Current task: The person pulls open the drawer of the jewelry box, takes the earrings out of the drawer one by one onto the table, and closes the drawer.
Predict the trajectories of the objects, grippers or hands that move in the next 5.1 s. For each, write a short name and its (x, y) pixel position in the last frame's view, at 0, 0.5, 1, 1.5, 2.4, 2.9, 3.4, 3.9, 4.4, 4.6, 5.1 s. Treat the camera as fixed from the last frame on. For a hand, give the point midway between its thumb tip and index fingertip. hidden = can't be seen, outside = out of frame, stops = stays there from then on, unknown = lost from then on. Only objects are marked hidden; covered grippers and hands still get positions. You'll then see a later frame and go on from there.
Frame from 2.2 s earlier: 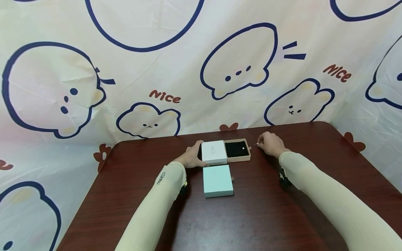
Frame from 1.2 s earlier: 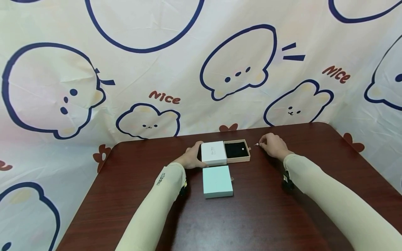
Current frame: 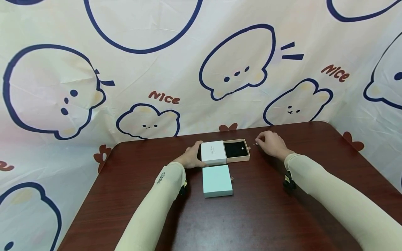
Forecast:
right hand: (253, 139) (250, 140) (248, 141) (244, 143) (240, 148) stops

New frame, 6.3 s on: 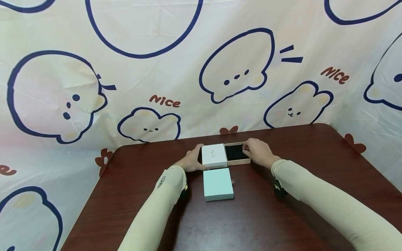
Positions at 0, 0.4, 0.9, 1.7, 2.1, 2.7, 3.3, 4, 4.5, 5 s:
right hand: (239, 151) (239, 151) (239, 149) (240, 149) (242, 149) (242, 149) (244, 148) (247, 147) (251, 146) (252, 145)

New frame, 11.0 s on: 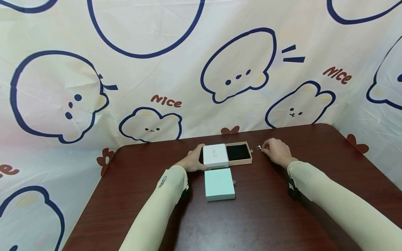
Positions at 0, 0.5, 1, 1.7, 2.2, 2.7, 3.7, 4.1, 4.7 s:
right hand: (258, 149) (258, 150) (256, 148) (251, 148) (249, 150) stops

